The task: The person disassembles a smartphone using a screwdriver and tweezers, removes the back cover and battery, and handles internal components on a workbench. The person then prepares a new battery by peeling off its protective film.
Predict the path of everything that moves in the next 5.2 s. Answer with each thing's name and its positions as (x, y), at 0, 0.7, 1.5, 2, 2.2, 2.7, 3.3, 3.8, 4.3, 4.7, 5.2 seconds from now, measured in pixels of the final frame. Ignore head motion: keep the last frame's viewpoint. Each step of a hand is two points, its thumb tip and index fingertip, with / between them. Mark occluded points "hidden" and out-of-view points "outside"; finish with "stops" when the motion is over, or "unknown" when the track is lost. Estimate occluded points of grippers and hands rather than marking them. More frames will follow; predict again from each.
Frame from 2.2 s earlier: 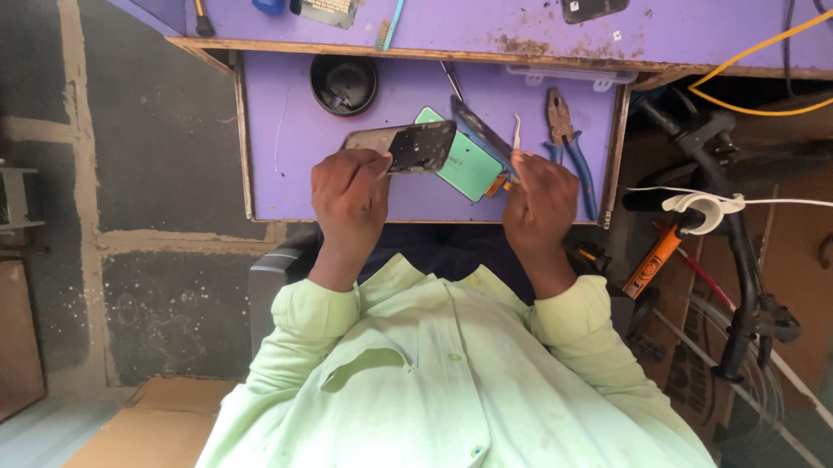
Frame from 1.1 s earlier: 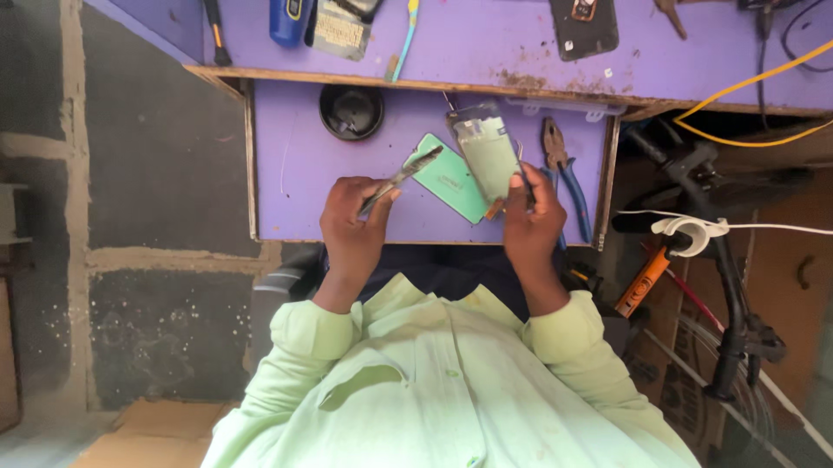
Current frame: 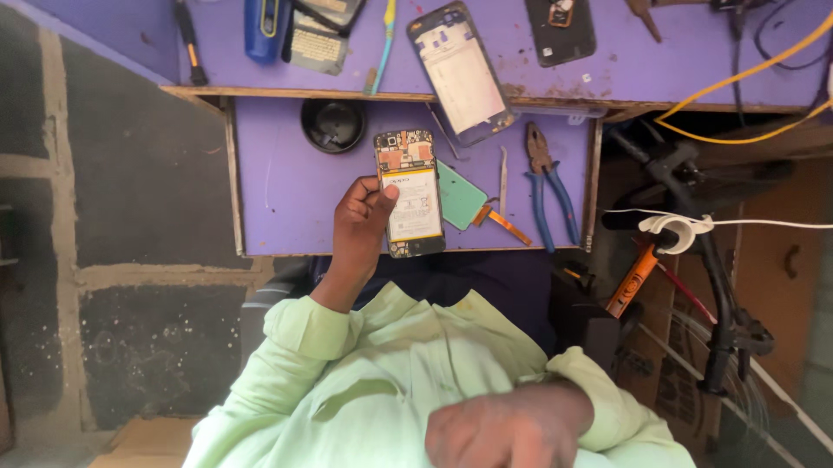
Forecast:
opened smartphone with white battery: (410, 192) (421, 207) (418, 191) (368, 181) (402, 203) (434, 257) (425, 246) (427, 230) (464, 208) (458, 203) (459, 200)
blue-handled pliers: (544, 173) (544, 173) (544, 173) (552, 177) (548, 174) (369, 218) (265, 110) (295, 137) stops
curved metal tweezers: (502, 179) (502, 179) (502, 179) (502, 179) (502, 179) (502, 179) (502, 179) (502, 179) (508, 176) (529, 166) (522, 207)
left hand: (393, 189)/(396, 184) (405, 201)/(410, 198) (401, 190)/(404, 184) (350, 182)/(354, 182) (381, 194)/(386, 195) (410, 246)/(417, 239) (400, 239)/(411, 229) (409, 227)/(412, 218) (456, 207)/(478, 178) (445, 192)/(477, 174) (425, 171)/(483, 173)
right hand: outside (537, 465)/(541, 417) (488, 309)/(486, 271) (544, 225)/(580, 198) (543, 218)/(580, 187) (435, 259)/(434, 226) (265, 136)/(274, 115) (439, 236)/(440, 215) (502, 186)/(520, 185) (524, 167)/(544, 160) (546, 211)/(546, 189)

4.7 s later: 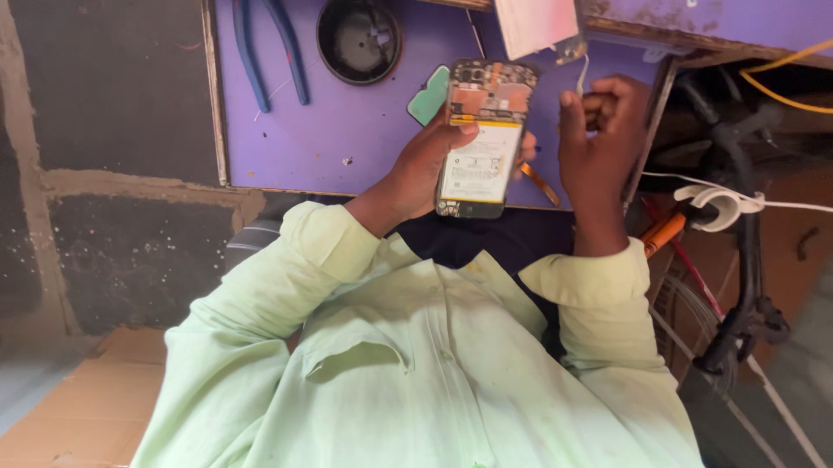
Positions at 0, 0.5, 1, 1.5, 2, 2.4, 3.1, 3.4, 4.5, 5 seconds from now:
opened smartphone with white battery: (485, 139) (489, 136) (493, 136) (495, 145) (500, 143) (500, 143) (500, 145) (501, 148) (503, 157) (486, 143)
curved metal tweezers: (582, 94) (575, 157) (597, 164) (590, 163) (584, 164) (587, 164) (586, 158) (587, 160) (586, 145) (629, 134)
left hand: (472, 124)/(512, 101) (449, 94)/(521, 101) (452, 95)/(526, 106) (456, 103)/(530, 119) (460, 100)/(532, 118) (460, 92)/(533, 118) (487, 120)/(524, 115) (492, 127)/(523, 119) (509, 147)/(533, 135) (495, 131)/(508, 127)
right hand: (569, 94)/(596, 86) (597, 156)/(597, 126) (598, 180)/(619, 136) (584, 174)/(599, 141) (580, 179)/(592, 144) (584, 173)/(592, 143) (583, 175)/(594, 143) (575, 166)/(592, 141) (587, 151)/(586, 137) (624, 101)/(609, 115)

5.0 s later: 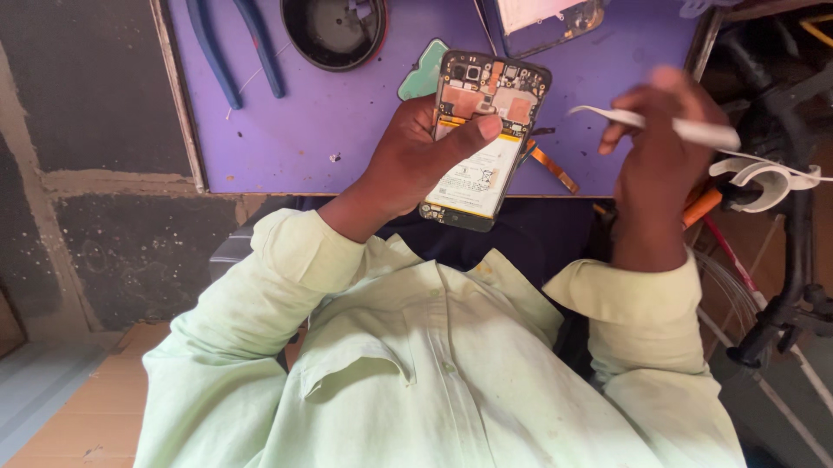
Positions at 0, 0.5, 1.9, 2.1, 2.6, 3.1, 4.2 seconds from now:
opened smartphone with white battery: (483, 139) (491, 148) (498, 148) (494, 149) (495, 147) (511, 140) (508, 138)
curved metal tweezers: (653, 124) (564, 63) stops
left hand: (493, 126)/(509, 118) (501, 139)/(513, 118) (502, 142)/(497, 120) (498, 153)/(494, 130) (499, 148)/(496, 128) (496, 131)/(516, 92) (494, 127)/(509, 84)
right hand: (649, 80)/(631, 95) (597, 95)/(594, 81) (534, 147)/(543, 137) (520, 159)/(543, 151) (519, 156)/(542, 147) (605, 113)/(574, 105) (561, 135)/(557, 111)

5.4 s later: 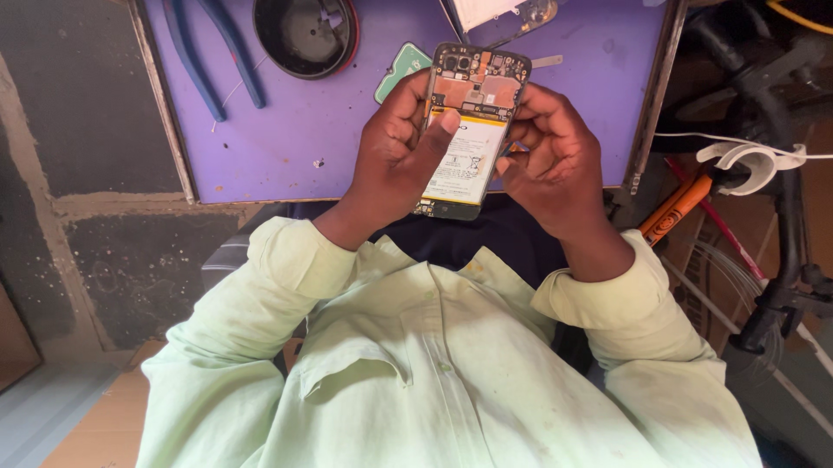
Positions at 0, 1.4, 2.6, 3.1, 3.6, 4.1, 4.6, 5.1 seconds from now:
opened smartphone with white battery: (469, 131) (440, 101) (481, 69) (497, 55) (486, 61) (483, 67) (486, 78) (490, 82)
left hand: (451, 117)/(463, 77) (423, 87)/(423, 50) (455, 109)/(445, 49) (472, 145)/(460, 56) (469, 141)/(456, 70) (478, 148)/(455, 87) (486, 158)/(457, 100) (486, 159)/(458, 102)
right hand: (495, 161)/(509, 92) (485, 188)/(501, 79) (491, 154)/(505, 98) (505, 139)/(524, 83) (494, 147)/(519, 87) (490, 150)/(521, 96) (493, 152)/(520, 108) (498, 154)/(518, 117)

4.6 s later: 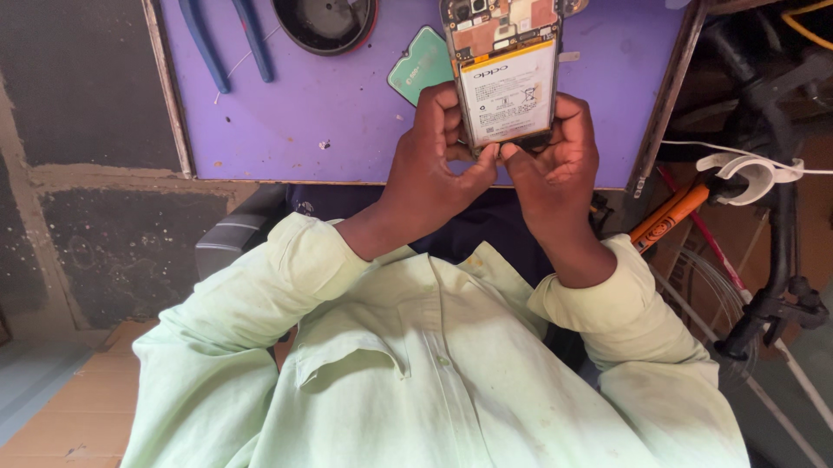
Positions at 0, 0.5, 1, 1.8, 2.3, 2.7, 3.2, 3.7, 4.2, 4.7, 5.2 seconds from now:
right hand: (505, 145)/(536, 100) (509, 147)/(532, 110) (509, 141)/(531, 110) (507, 144)/(528, 109) (503, 145)/(528, 109) (505, 142)/(525, 108) (519, 139)/(524, 107) (537, 128)/(525, 101) stops

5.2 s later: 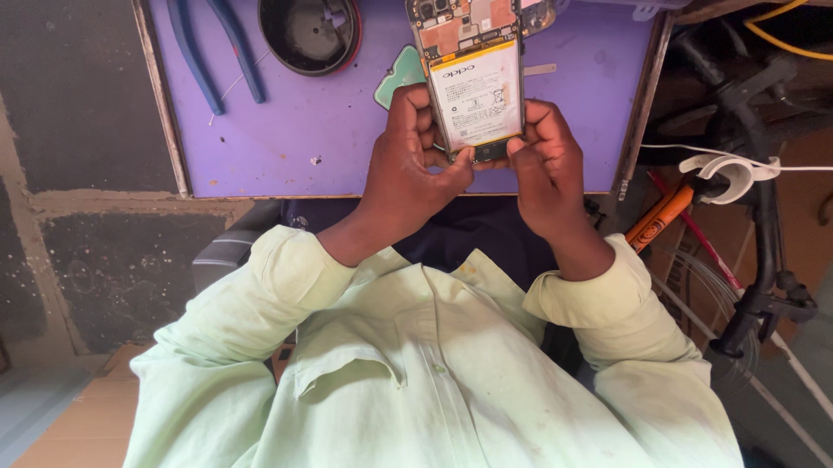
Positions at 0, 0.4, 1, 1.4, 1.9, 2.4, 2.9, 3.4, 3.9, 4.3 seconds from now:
opened smartphone with white battery: (471, 73) (472, 72) (473, 69) (470, 70) (470, 70) (476, 65) (504, 58) (504, 58) (504, 56) (518, 56)
left hand: (474, 155)/(449, 96) (475, 156)/(451, 97) (474, 152)/(450, 94) (473, 152)/(449, 94) (473, 152)/(450, 94) (467, 144)/(456, 73) (455, 137)/(463, 66) (468, 146)/(468, 64) stops
right hand: (516, 137)/(505, 109) (514, 138)/(505, 108) (516, 134)/(505, 107) (521, 132)/(503, 108) (531, 126)/(505, 113) (525, 131)/(501, 113) (542, 127)/(519, 99) (542, 128)/(520, 101) (536, 132)/(518, 106) (533, 132)/(521, 113)

